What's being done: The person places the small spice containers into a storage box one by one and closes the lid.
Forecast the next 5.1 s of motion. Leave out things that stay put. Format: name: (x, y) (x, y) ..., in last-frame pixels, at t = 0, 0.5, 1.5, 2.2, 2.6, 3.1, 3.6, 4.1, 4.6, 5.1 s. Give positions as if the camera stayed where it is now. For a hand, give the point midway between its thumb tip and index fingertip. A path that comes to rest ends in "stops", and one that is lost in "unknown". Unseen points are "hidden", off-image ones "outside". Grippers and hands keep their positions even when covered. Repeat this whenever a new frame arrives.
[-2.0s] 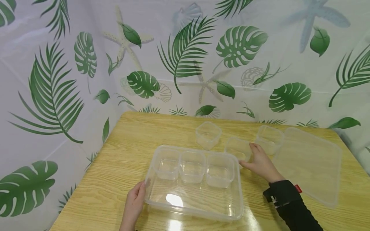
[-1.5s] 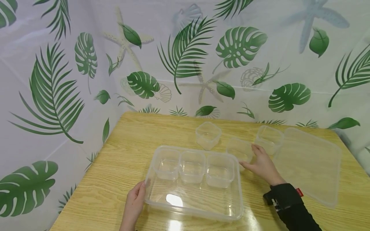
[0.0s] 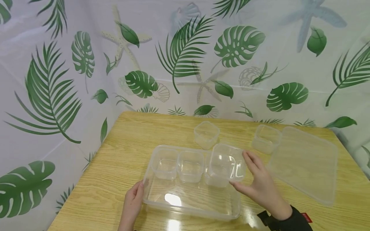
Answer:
small clear plastic container: (227, 164) (213, 188) (208, 196) (207, 195) (206, 196) (206, 196) (202, 196) (190, 193) (182, 192) (180, 192)
right hand: (238, 162) (223, 183) (220, 190) (220, 190) (217, 190) (219, 188) (216, 187) (207, 186) (199, 186) (197, 185)

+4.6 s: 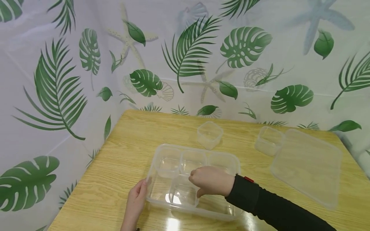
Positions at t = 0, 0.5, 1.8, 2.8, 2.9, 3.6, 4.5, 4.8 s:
small clear plastic container: (185, 192) (183, 191) (162, 188) stops
right hand: (203, 186) (201, 185) (181, 181) (189, 155) (193, 148) (212, 132) (215, 137) (215, 137)

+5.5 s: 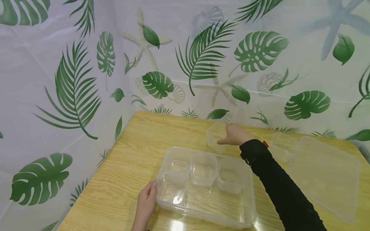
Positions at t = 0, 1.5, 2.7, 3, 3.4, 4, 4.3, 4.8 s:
small clear plastic container: (218, 138) (210, 177) (211, 193) (213, 196) (211, 196) (208, 195) (205, 195) (203, 195)
right hand: (225, 137) (221, 173) (220, 186) (221, 189) (220, 189) (218, 190) stops

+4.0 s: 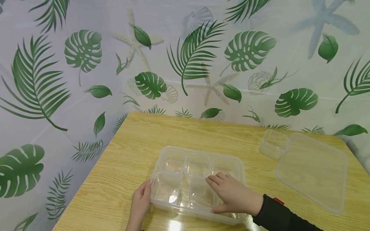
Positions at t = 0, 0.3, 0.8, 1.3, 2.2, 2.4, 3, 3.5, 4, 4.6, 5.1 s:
small clear plastic container: (274, 144) (274, 144) (274, 144) (274, 144) (274, 144) (274, 144) (272, 144) (272, 144) (271, 145) (269, 149) (268, 140)
right hand: (212, 188) (211, 188) (210, 188) (211, 188) (251, 146) (260, 141) (272, 139) (272, 138) (273, 139) (271, 143) (271, 137)

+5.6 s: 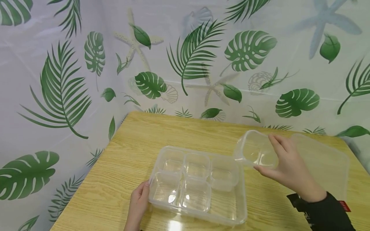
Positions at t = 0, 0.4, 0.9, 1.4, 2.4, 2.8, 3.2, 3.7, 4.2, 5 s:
small clear plastic container: (257, 150) (241, 172) (232, 189) (231, 195) (229, 198) (228, 198) stops
right hand: (260, 148) (247, 168) (237, 183) (235, 189) (232, 192) stops

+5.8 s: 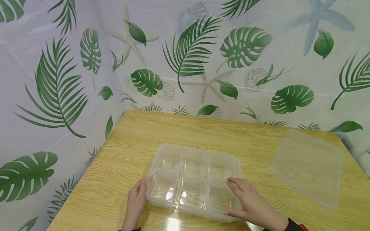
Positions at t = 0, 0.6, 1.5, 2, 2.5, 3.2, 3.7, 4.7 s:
translucent storage box lid: (308, 168) (308, 168) (308, 168) (308, 168) (308, 168) (308, 168) (309, 167) (291, 161)
right hand: (227, 189) (228, 187) (264, 167) (270, 171) (271, 172) (275, 173) (281, 173) (273, 172)

